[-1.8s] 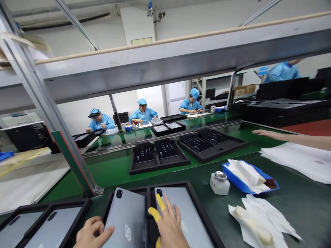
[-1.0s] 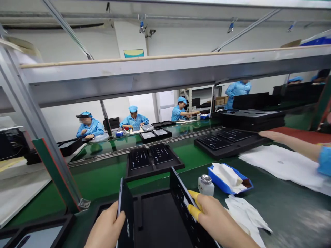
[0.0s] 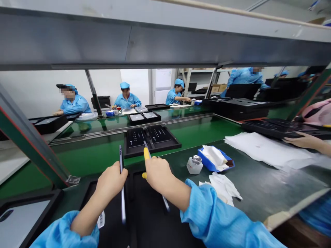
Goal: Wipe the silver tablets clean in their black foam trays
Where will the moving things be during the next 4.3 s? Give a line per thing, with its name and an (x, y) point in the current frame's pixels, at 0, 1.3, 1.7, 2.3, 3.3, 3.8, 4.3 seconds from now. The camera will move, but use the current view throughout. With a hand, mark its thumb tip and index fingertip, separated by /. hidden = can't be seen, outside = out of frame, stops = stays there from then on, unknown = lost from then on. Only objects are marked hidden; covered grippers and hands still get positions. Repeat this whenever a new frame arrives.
silver tablet: (123, 187) (130, 190) (117, 189) (112, 178) (124, 183) (115, 192) hidden
silver tablet: (157, 180) (167, 175) (157, 185) (149, 186) (170, 166) (152, 175) (154, 173)
left hand: (122, 168)/(122, 172) (140, 186)/(143, 175) (125, 189)/(132, 174) (138, 176)/(130, 178) (145, 185)/(144, 181) (116, 164)/(113, 153) unknown
right hand: (148, 172)/(147, 162) (161, 158)/(160, 150) (148, 171)/(148, 165) (143, 175)/(143, 171) (165, 148)/(164, 146) (147, 161)/(148, 158) (146, 158)/(149, 160)

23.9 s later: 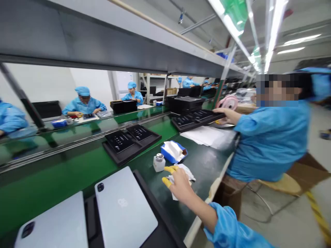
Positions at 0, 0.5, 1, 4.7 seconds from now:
silver tablet: (56, 227) (56, 227) (71, 222) (42, 226)
silver tablet: (124, 209) (126, 198) (140, 189) (122, 205)
crumpled off-white wiping cloth: (176, 182) (180, 182) (180, 182) (115, 172)
right hand: (165, 180)/(163, 170) (94, 230)/(91, 215) (136, 191)/(130, 181) (120, 180)/(122, 177)

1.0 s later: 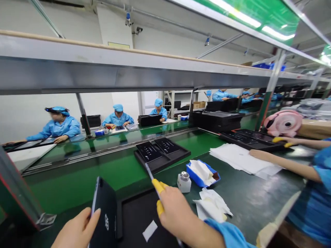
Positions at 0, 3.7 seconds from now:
silver tablet: (104, 217) (86, 213)
silver tablet: (163, 205) (144, 218)
crumpled off-white wiping cloth: (209, 209) (139, 182)
right hand: (160, 204)/(154, 193) (143, 191)/(145, 189)

